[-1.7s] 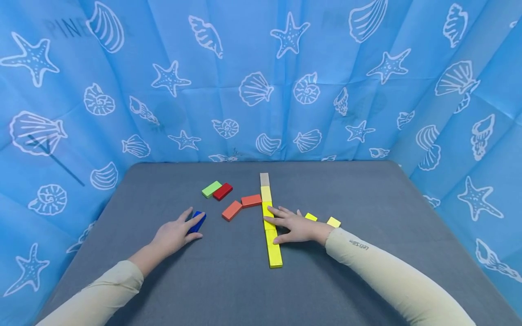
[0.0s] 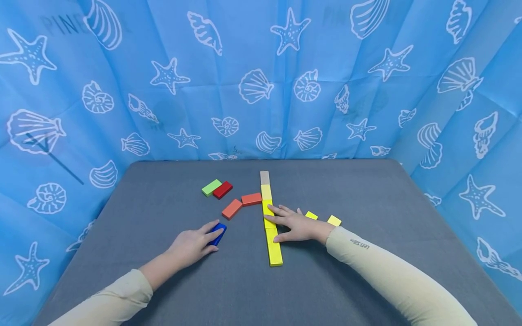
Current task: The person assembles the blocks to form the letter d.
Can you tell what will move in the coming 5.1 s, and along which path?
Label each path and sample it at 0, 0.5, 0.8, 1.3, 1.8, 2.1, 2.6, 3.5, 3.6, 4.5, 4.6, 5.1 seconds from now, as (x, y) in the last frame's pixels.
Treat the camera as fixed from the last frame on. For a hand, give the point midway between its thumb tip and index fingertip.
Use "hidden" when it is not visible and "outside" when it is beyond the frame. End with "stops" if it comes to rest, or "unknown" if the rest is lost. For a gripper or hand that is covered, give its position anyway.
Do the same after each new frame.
light green rectangular block: (211, 187) (211, 187) (211, 187) (211, 187) (211, 187) (211, 187) (211, 187) (211, 187) (211, 187) (207, 187) (206, 188) (200, 211)
left hand: (226, 240) (231, 235) (231, 234) (231, 233) (232, 233) (232, 233) (232, 233) (220, 197) (219, 193) (214, 192) (211, 193) (205, 217)

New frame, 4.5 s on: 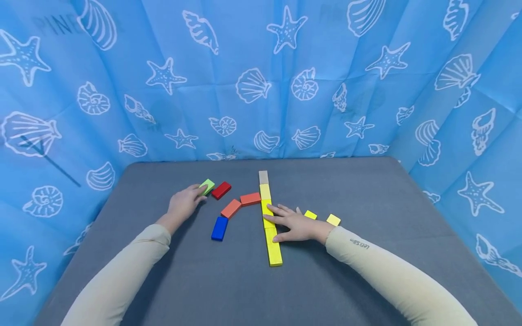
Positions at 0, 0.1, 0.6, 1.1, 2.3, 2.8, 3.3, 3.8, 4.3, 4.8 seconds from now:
light green rectangular block: (206, 187) (204, 188) (198, 212) (213, 242) (224, 260) (223, 256) stops
left hand: (212, 192) (210, 194) (204, 218) (217, 249) (233, 268) (233, 268) (234, 264) stops

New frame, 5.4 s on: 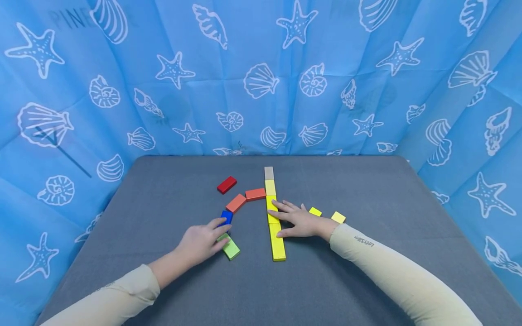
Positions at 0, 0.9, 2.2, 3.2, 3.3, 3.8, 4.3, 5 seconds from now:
red rectangular block: (227, 185) (227, 183) (230, 215) (252, 261) stops
left hand: (235, 234) (235, 192) (235, 226) (253, 268) (254, 268) (251, 277) (255, 274) (259, 274)

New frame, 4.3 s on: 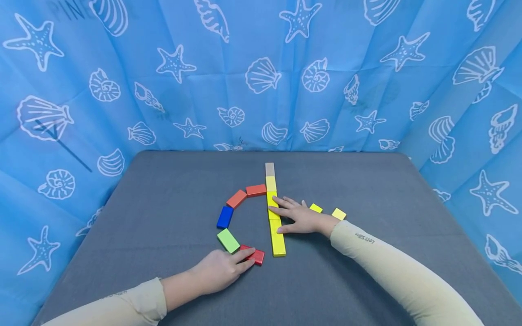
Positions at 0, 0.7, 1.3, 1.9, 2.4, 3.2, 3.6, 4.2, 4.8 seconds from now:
pale yellow square block: (338, 215) (338, 215) (338, 215) (338, 215) (338, 215) (338, 216) (337, 216) (327, 216) (292, 243)
left hand: (255, 269) (259, 269) (251, 250) (235, 227) stops

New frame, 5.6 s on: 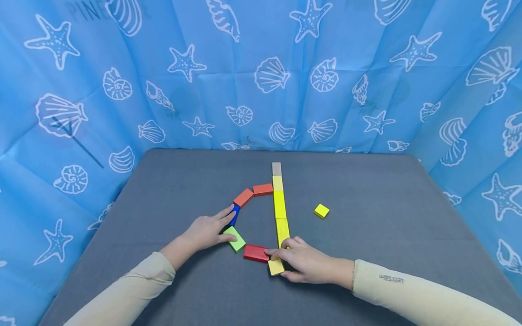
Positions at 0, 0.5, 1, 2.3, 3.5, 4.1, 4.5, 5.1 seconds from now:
pale yellow square block: (276, 266) (274, 267) (273, 268) (275, 256) stops
right hand: (279, 266) (278, 267) (276, 267) (280, 260) (276, 258) (310, 222) (323, 213) (324, 212)

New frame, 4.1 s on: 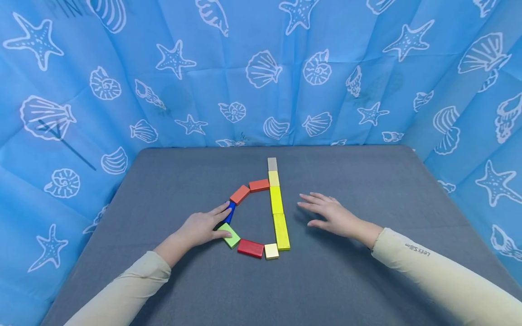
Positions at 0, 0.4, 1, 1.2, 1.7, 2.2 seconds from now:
bright yellow square block: (318, 205) (318, 205) (318, 205) (319, 206) (313, 216) (302, 249)
right hand: (307, 216) (320, 207) (321, 206) (323, 206) (319, 220) (307, 256)

